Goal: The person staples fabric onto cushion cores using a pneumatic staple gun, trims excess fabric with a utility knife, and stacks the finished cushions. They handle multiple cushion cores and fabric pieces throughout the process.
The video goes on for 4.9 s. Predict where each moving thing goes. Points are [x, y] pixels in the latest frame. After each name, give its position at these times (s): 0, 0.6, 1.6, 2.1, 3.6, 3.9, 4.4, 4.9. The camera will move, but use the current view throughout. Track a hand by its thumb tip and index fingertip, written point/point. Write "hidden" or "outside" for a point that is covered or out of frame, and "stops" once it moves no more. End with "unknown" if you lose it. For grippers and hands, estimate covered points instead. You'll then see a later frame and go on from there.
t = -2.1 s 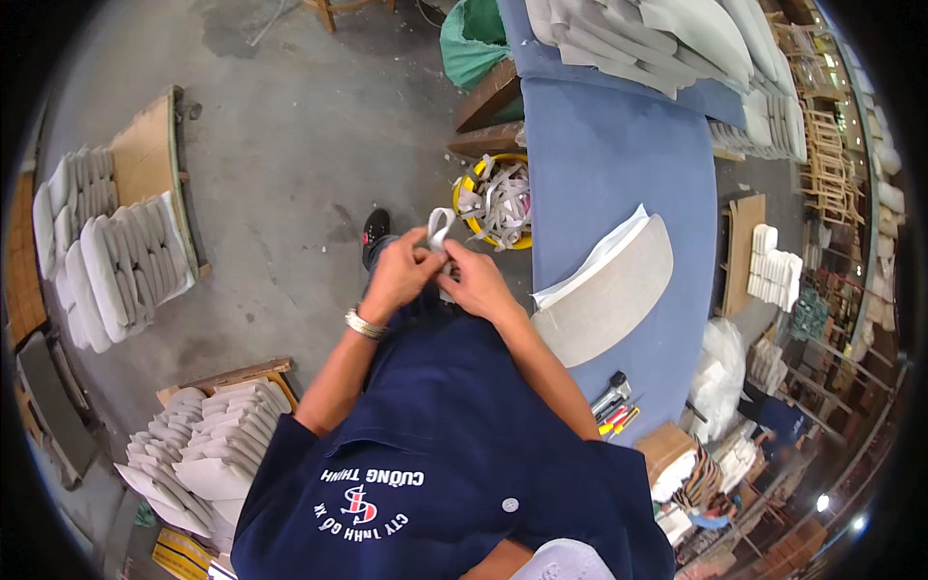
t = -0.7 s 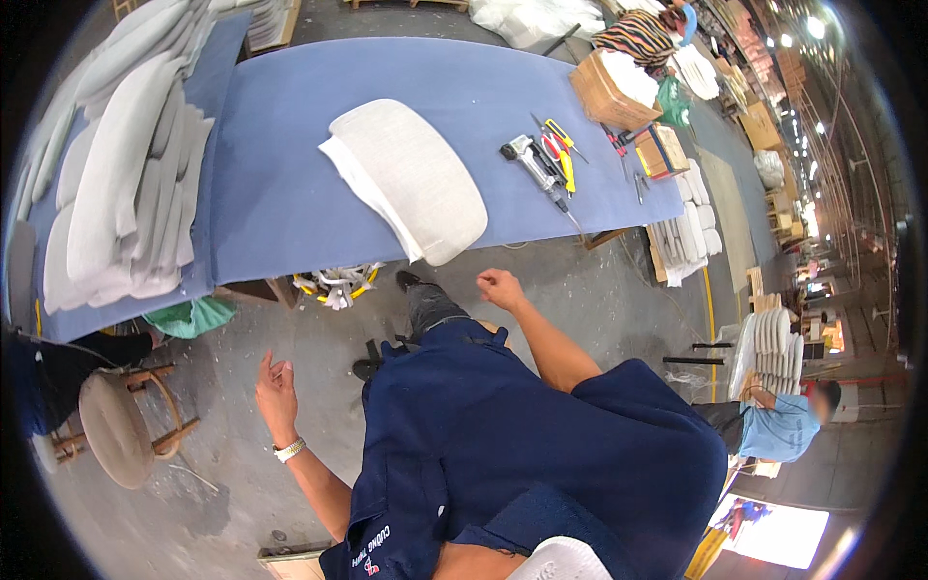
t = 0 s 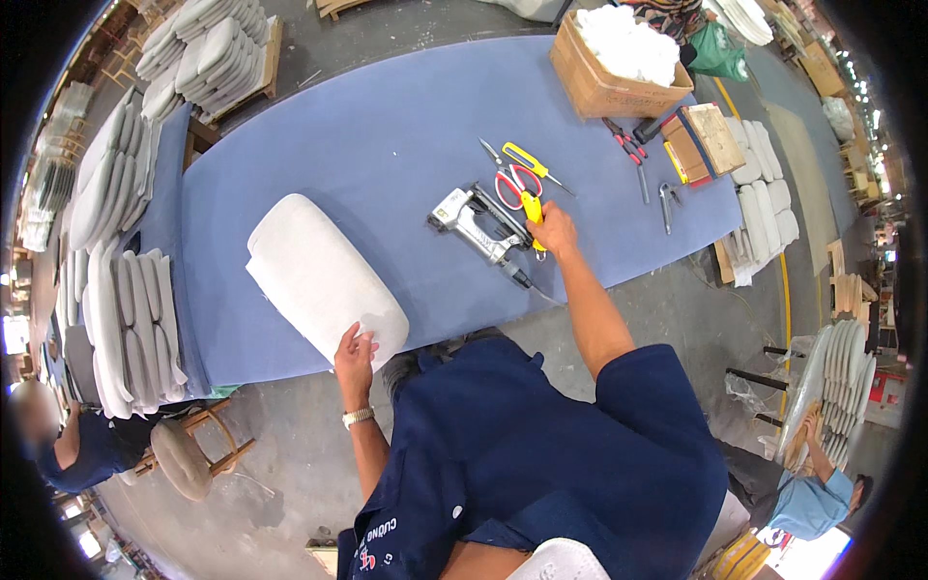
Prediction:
grey fabric-covered cushion: [328, 281] [326, 279] [331, 283] [338, 263] [386, 284] [384, 275] [374, 228] [399, 212]
yellow utility knife: [534, 217] [613, 170] stops
yellow-handled screwdriver: [528, 161] [525, 160] [577, 125] stops
red and white scissors: [512, 180] [512, 180] [574, 157] stops
silver pneumatic staple gun: [478, 229] [478, 229] [478, 229] [478, 205] [524, 185] stops
left hand: [364, 333]/[357, 324] [356, 323]/[370, 332] [343, 378]/[347, 376] [378, 313]/[377, 305] [341, 319]/[359, 306] [337, 313]/[355, 294] [355, 245]/[379, 230] [377, 217]/[370, 206]
right hand: [528, 223]/[544, 217] [541, 175]/[548, 161] [555, 174]/[560, 161] [484, 228]/[487, 200] [484, 260]/[487, 246] [453, 221]/[453, 225] [453, 326]/[439, 275] [430, 254]/[435, 210]

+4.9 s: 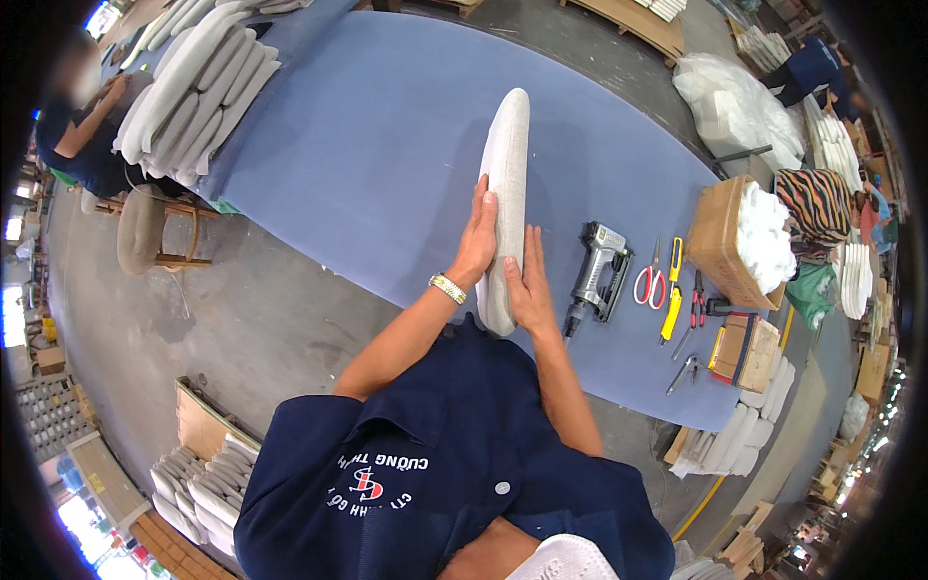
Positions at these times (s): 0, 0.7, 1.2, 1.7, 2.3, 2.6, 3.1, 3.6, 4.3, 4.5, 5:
grey fabric-covered cushion: [506, 206] [496, 194] [522, 187] [558, 162] [490, 230] [495, 205] [493, 226] [518, 213] [482, 231] [491, 248] [434, 203]
left hand: [487, 193]/[484, 178] [451, 171]/[428, 143] [475, 240]/[455, 208] [504, 237]/[491, 196] [409, 291]/[417, 243] [516, 207]/[496, 170] [561, 186]/[552, 166] [513, 241]/[518, 184] [385, 266]/[380, 258] [396, 277]/[390, 273] [297, 248]/[307, 218]
right hand: [501, 260]/[531, 229] [513, 199]/[515, 155] [559, 170]/[535, 139] [500, 203]/[496, 188] [574, 159]/[558, 171] [577, 134]/[545, 143] [578, 154]/[550, 148] [556, 163]/[551, 160] [591, 183]/[580, 187] [607, 201]/[592, 203] [590, 236]/[599, 207]

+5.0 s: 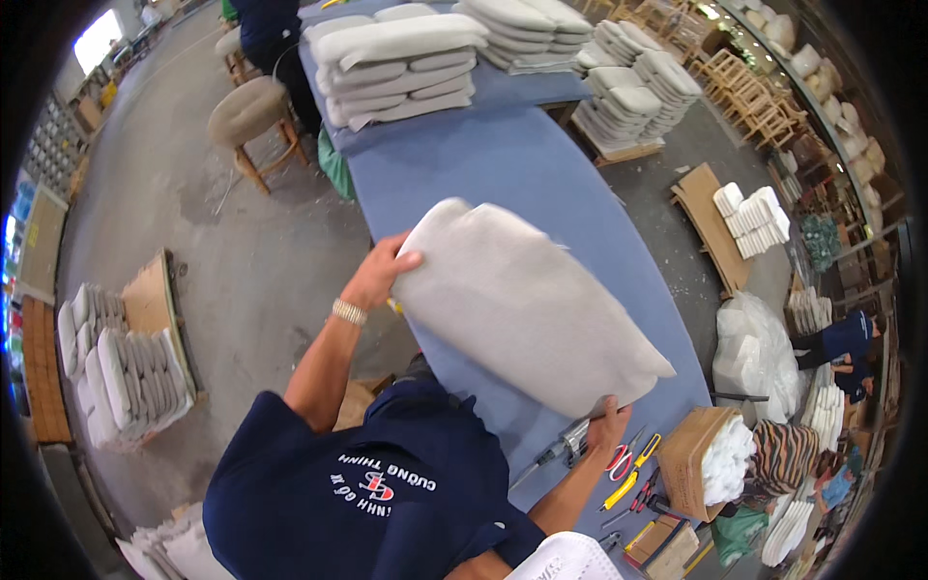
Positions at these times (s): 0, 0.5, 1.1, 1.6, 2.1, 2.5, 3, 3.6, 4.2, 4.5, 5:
grey fabric-covered cushion: [525, 307] [548, 345] [544, 358] [523, 341] [519, 321] [489, 351] [473, 354] [390, 294] [269, 117] outside [369, 18]
left hand: [422, 261]/[435, 245] [430, 281]/[451, 247] [391, 246]/[406, 227] [393, 252]/[402, 225] [438, 242]/[446, 222] [422, 273]/[429, 259] [398, 315]/[394, 308] [311, 306]/[328, 313] [215, 217]/[234, 210] [207, 65]/[221, 58] [326, 37]/[329, 45]
right hand: [604, 400]/[620, 384] [630, 426]/[635, 407] [588, 418]/[626, 395] [587, 409]/[614, 382] [545, 402]/[571, 378] [534, 415]/[552, 400] [549, 384]/[560, 379] [462, 288]/[478, 271] [263, 67]/[278, 57] [324, 161]/[338, 150] [393, 164]/[401, 163]

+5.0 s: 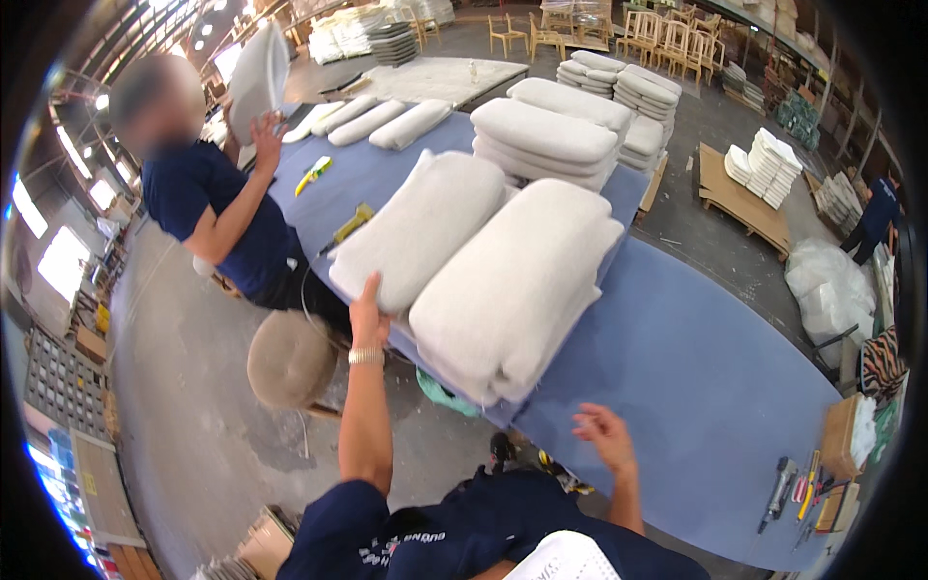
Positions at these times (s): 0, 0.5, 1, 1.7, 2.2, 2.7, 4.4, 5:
grey fabric-covered cushion: [542, 129] [545, 131] [557, 85] [785, 406] [745, 501] [750, 513] [728, 413] [744, 410]
grey fabric-covered cushion: [515, 275] [515, 275] [515, 275] [515, 275] [515, 275] [515, 275] [512, 270] [614, 237]
left hand: [376, 276]/[374, 275] [333, 346]/[366, 362] [426, 451]/[427, 455] [436, 503]/[438, 506] [463, 548]/[461, 553] [532, 485]/[530, 482] [428, 302]/[426, 307] [625, 274]/[610, 260]
right hand: [584, 417]/[581, 405] [600, 146]/[604, 162] [600, 68]/[625, 70] [848, 327]/[867, 316] [815, 468]/[832, 461] [778, 495]/[806, 466] [732, 454]/[744, 432] [743, 445]/[753, 430]

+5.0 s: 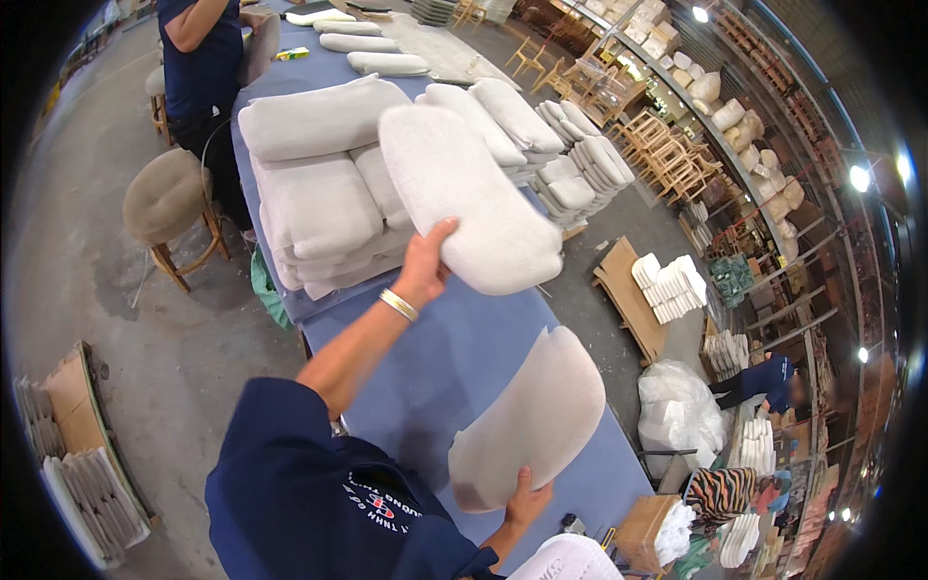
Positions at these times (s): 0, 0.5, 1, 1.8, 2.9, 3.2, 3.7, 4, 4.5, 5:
grey fabric-covered cushion: [529, 420] [530, 427] [541, 434] [534, 424] [523, 439] [516, 424] [504, 432] [532, 473] [523, 482] [548, 502]
grey fabric-covered cushion: [467, 197] [361, 191] [360, 179] stops
left hand: [455, 220]/[454, 215] [434, 202]/[425, 206] [409, 182]/[410, 185] [409, 218]/[384, 215] [404, 372]/[408, 374] [384, 194]/[383, 191] [452, 447]/[440, 430] [439, 481]/[432, 480] [454, 491]/[450, 459] [579, 464]/[570, 434]
right hand: [522, 466]/[540, 460] [523, 474]/[538, 468] [530, 468]/[543, 466] [532, 464]/[548, 459] [496, 481]/[522, 474] [493, 479]/[518, 466] [485, 507]/[508, 483] [553, 520]/[571, 501] [539, 537]/[536, 514] [519, 576]/[516, 562]

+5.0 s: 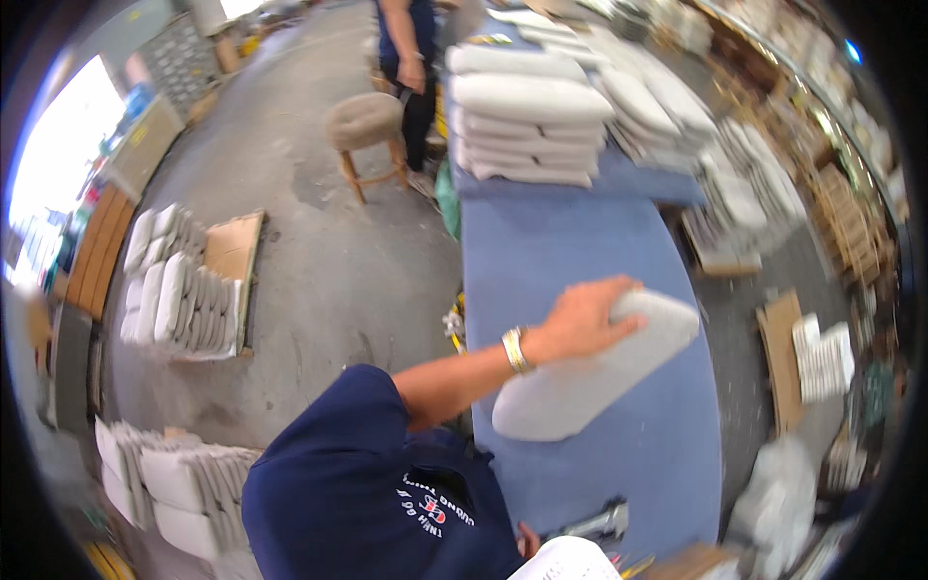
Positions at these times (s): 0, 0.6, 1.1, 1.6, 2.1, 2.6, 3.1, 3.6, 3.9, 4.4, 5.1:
grey fabric-covered cushion: [594, 370] [652, 420] [659, 454] [638, 479] [623, 421] [587, 409] [600, 398] [617, 392] [618, 356] [616, 420] [590, 394]
left hand: [639, 325]/[637, 285] [657, 419]/[686, 372] [665, 467]/[695, 421] [638, 488]/[667, 462] [624, 406]/[635, 393] [549, 395]/[575, 383] [646, 390]/[663, 392] [631, 312]/[643, 327] [598, 362]/[607, 348] [650, 387]/[648, 375] [603, 370]/[605, 369]
right hand: [525, 528]/[535, 515] [494, 533]/[511, 518] [502, 530]/[503, 513] [603, 554]/[650, 546] [638, 432]/[686, 445] [588, 417]/[646, 425] [634, 444]/[671, 446] [621, 446]/[616, 447] [632, 406]/[621, 418] [676, 411]/[666, 432] [620, 416]/[613, 413]

